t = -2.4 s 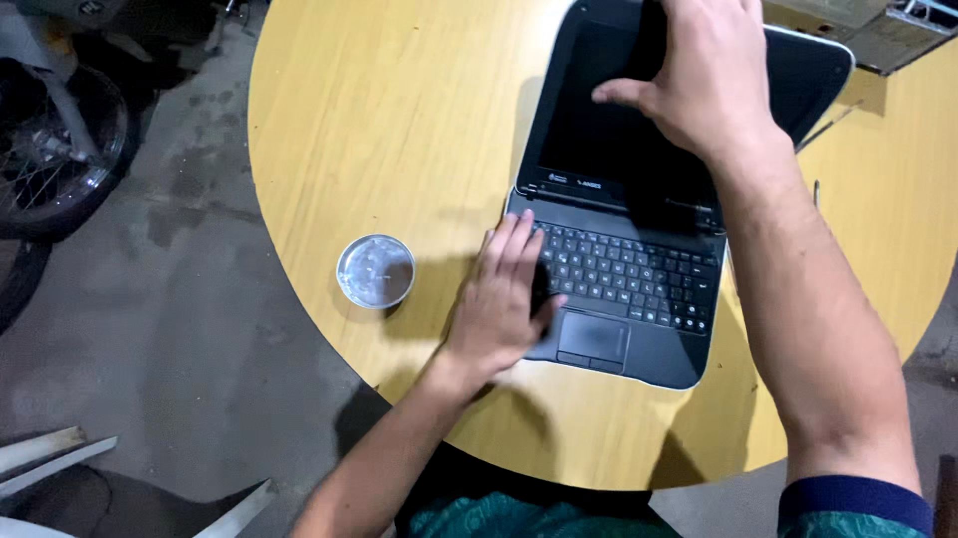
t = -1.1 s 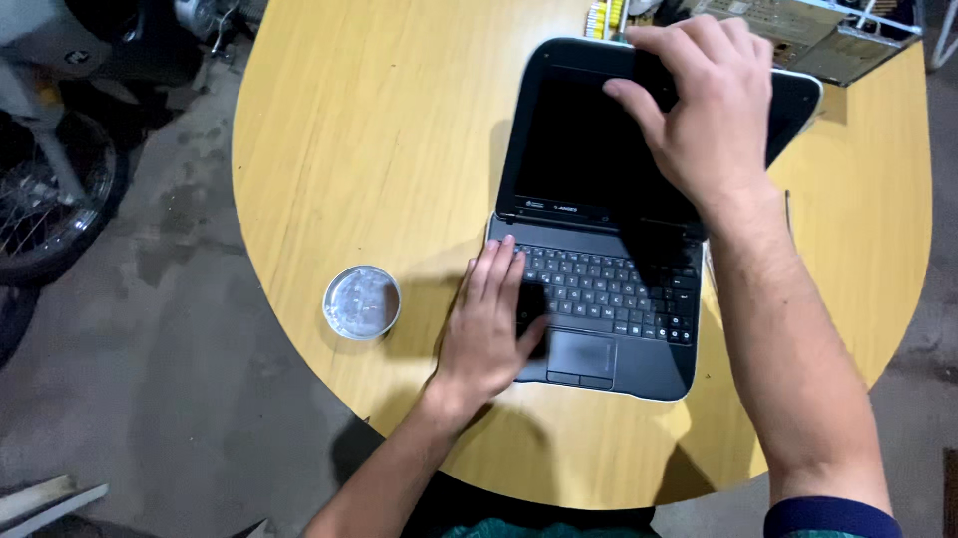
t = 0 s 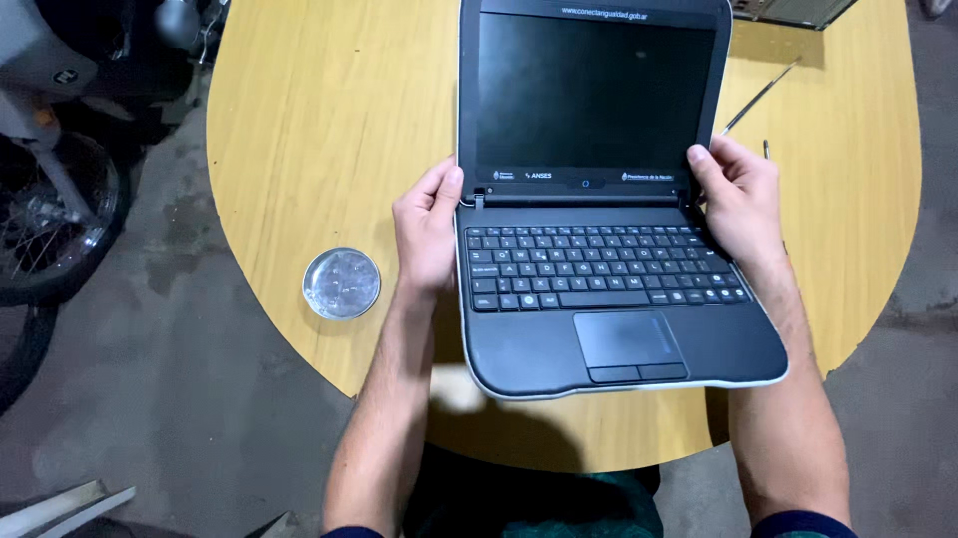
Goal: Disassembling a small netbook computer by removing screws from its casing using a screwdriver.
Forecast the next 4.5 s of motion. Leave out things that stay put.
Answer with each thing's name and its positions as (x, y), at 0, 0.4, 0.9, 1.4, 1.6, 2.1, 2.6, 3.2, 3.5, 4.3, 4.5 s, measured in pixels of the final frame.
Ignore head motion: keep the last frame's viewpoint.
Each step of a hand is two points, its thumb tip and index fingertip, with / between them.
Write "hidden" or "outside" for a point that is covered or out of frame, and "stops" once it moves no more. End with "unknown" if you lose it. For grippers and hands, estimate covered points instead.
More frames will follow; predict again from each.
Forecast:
small white netbook with black keyboard: (596, 212) (597, 213) (587, 227) (596, 234) (597, 233) (598, 240) (588, 239) (564, 222) (572, 220) (574, 245) (583, 288)
left hand: (457, 168)/(471, 150) (452, 176)/(466, 162) (450, 179)/(455, 166) (456, 178)/(463, 167) (464, 180)/(471, 168) (470, 189)/(477, 181) (467, 210)/(469, 179) (444, 214)/(450, 187) (453, 211)/(458, 182) (452, 192)/(458, 156) (460, 237)/(468, 234)
right hand: (693, 148)/(683, 142) (702, 148)/(695, 169) (711, 161)/(700, 150) (718, 184)/(711, 170) (723, 185)/(716, 171) (729, 193)/(719, 182) (727, 205)/(714, 190) (684, 182)/(674, 174) (690, 183)/(679, 174) (704, 212)/(719, 185) (705, 254)/(700, 244)

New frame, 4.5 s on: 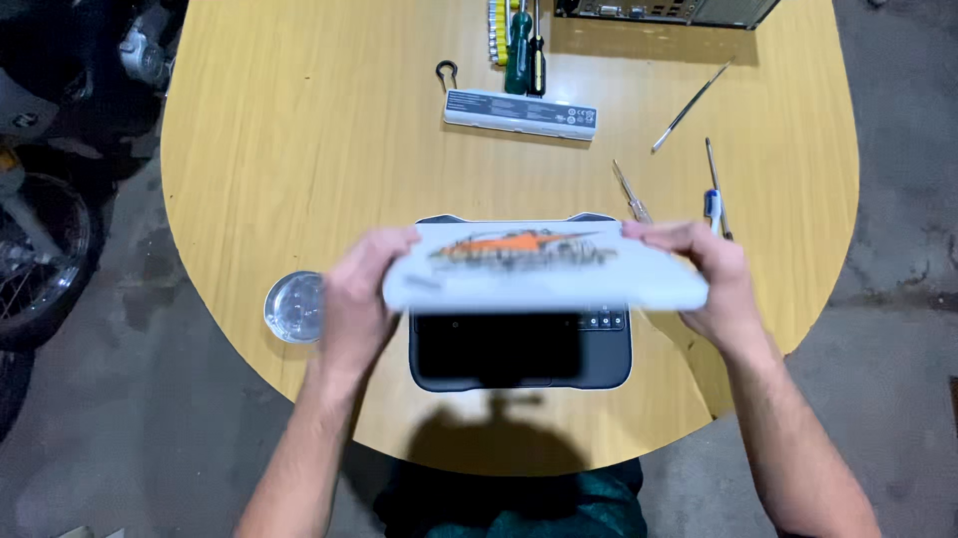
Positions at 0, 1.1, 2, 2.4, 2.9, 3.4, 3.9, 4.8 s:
small white netbook with black keyboard: (531, 296) (519, 304) (498, 292) (512, 307) (514, 326) (515, 320) (515, 302) (515, 302)
long red-handled screwdriver: (718, 202) (718, 202) (718, 202) (718, 202) (718, 202) (718, 202) (718, 202) (593, 301)
left hand: (408, 254)/(415, 251) (465, 336)/(436, 305) (526, 405)/(507, 344) (551, 402)/(567, 410) (538, 401)/(574, 419) (539, 404)/(573, 418) (538, 414)/(563, 426) (494, 424)/(504, 406)
right hand: (649, 254)/(642, 244) (630, 290)/(651, 257) (558, 272)/(578, 186) (519, 214)/(554, 248) (479, 242)/(521, 257) (487, 241)/(509, 238) (531, 228)/(543, 227) (825, 319)/(834, 333)

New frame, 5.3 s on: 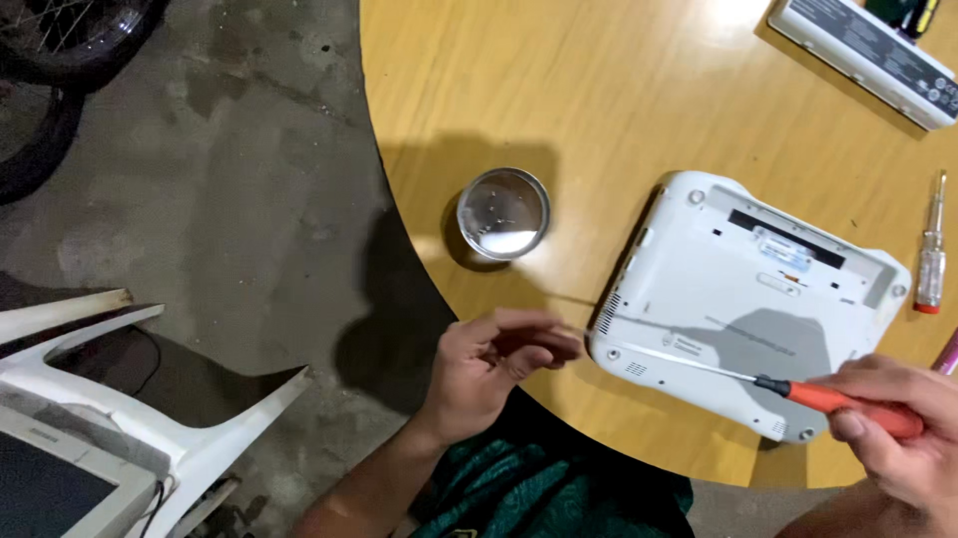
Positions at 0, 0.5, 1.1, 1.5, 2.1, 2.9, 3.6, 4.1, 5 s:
long red-handled screwdriver: (786, 389) (709, 302) (696, 226) (690, 222) (951, 346) outside outside outside outside
left hand: (548, 355)/(560, 318) (502, 306)/(503, 304) (521, 242)/(472, 198) (525, 246)/(480, 199) (657, 312)/(649, 266) (853, 396)/(866, 395) (835, 412)/(830, 407) (821, 438)/(808, 431) (799, 456)/(836, 399)
right hand: (835, 415)/(820, 380) (580, 306)/(565, 305) (580, 208)/(572, 223) (572, 203)/(563, 222) (819, 310)/(773, 307) outside/(942, 434) outside/(926, 447) outside/(932, 478) outside

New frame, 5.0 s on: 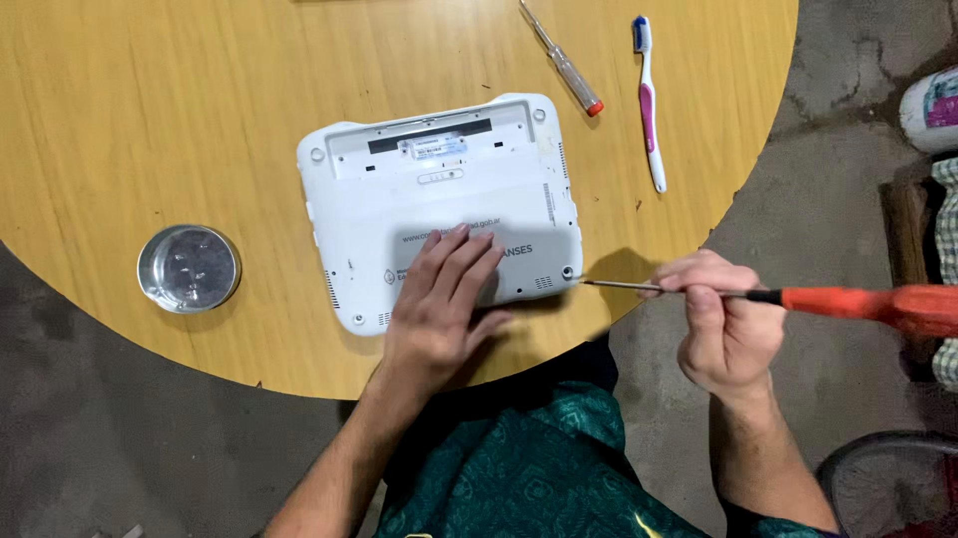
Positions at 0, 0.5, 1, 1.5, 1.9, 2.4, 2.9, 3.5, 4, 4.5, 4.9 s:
long red-handled screwdriver: (771, 297) (720, 273) (677, 272) (643, 237) (643, 274) (643, 255) (636, 270) (651, 280) (653, 283) (683, 300) (819, 403)
left hand: (519, 314)/(501, 251) (521, 299)/(505, 242) (535, 279)/(528, 230) (638, 255)/(659, 238) (631, 279)/(644, 265) (611, 260)/(636, 255) (613, 277)/(621, 270) (615, 277)/(614, 281) (601, 269)/(623, 282) (624, 300)/(640, 293) (636, 393)/(648, 382)
right hand: (700, 288)/(675, 285) (652, 262)/(631, 265) (607, 264)/(603, 262) (607, 261)/(602, 251) (594, 271)/(600, 260) (581, 270)/(589, 269) (569, 271)/(601, 276) (685, 308)/(737, 308) (665, 296)/(731, 325) (728, 311)/(788, 329) (932, 401)/(929, 393)

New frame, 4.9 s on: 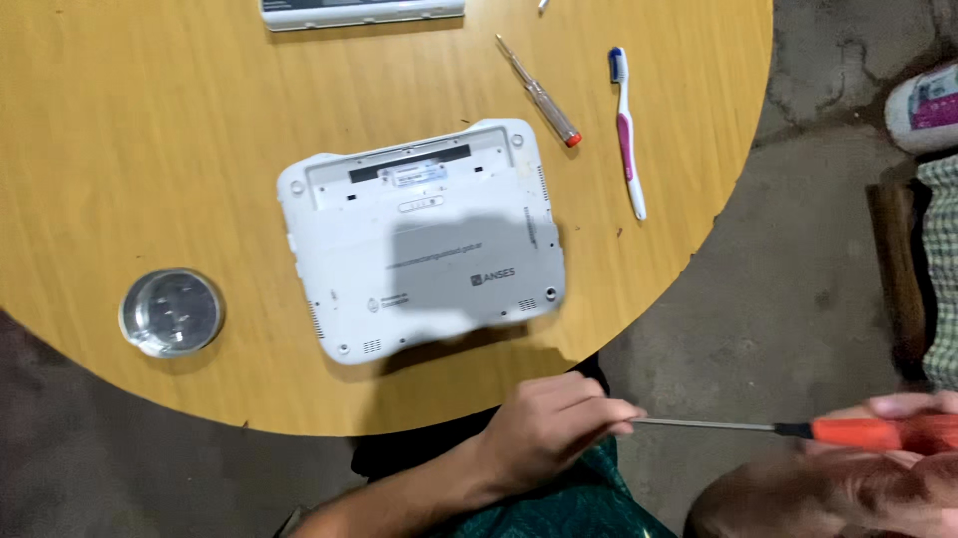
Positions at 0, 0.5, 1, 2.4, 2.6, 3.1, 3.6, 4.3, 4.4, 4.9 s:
long red-handled screwdriver: (808, 430) (686, 340) (388, 281) (215, 280) (213, 282) (215, 278) (238, 231) (244, 223) (248, 220) (300, 201)
left hand: (626, 429)/(639, 416) (532, 376)/(544, 361) (273, 368)/(225, 362) (196, 326)/(85, 318) (194, 326)/(87, 320) (197, 327)/(100, 320) (199, 315)/(139, 311) (202, 308)/(155, 306) (208, 308)/(150, 305) (203, 305)/(158, 302)
right hand: (920, 422)/(917, 412) (622, 373)/(613, 347) (322, 304)/(317, 318) (164, 307)/(185, 315) (163, 310)/(186, 315) (165, 304)/(185, 311) (190, 252)/(209, 274) (202, 241)/(211, 272) (208, 239)/(216, 269) (262, 219)/(263, 248)

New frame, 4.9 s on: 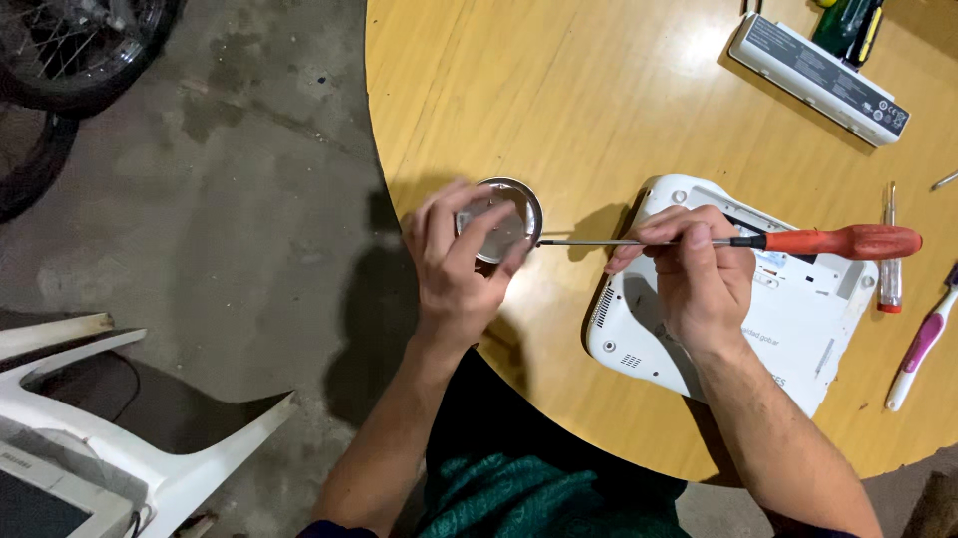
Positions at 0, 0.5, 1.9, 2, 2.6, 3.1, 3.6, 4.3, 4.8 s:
long red-handled screwdriver: (751, 242) (780, 261) (849, 401) (840, 399) (758, 374) (721, 383) (699, 373) (747, 427) (741, 437)
left hand: (533, 241)/(517, 219) (568, 263)/(566, 256) (642, 345)/(642, 351) (642, 362)/(642, 349) (598, 366)/(607, 322) (726, 396)/(753, 384) (715, 396)/(735, 392) (690, 420)/(731, 398) (704, 433)/(736, 408)
right hand: (697, 230)/(647, 241) (730, 248)/(673, 257) (754, 368)/(723, 365) (751, 372)/(716, 369) (676, 356)/(673, 362) (666, 361)/(654, 360) (648, 364)/(662, 370) (763, 455)/(835, 474) (785, 485)/(799, 490)

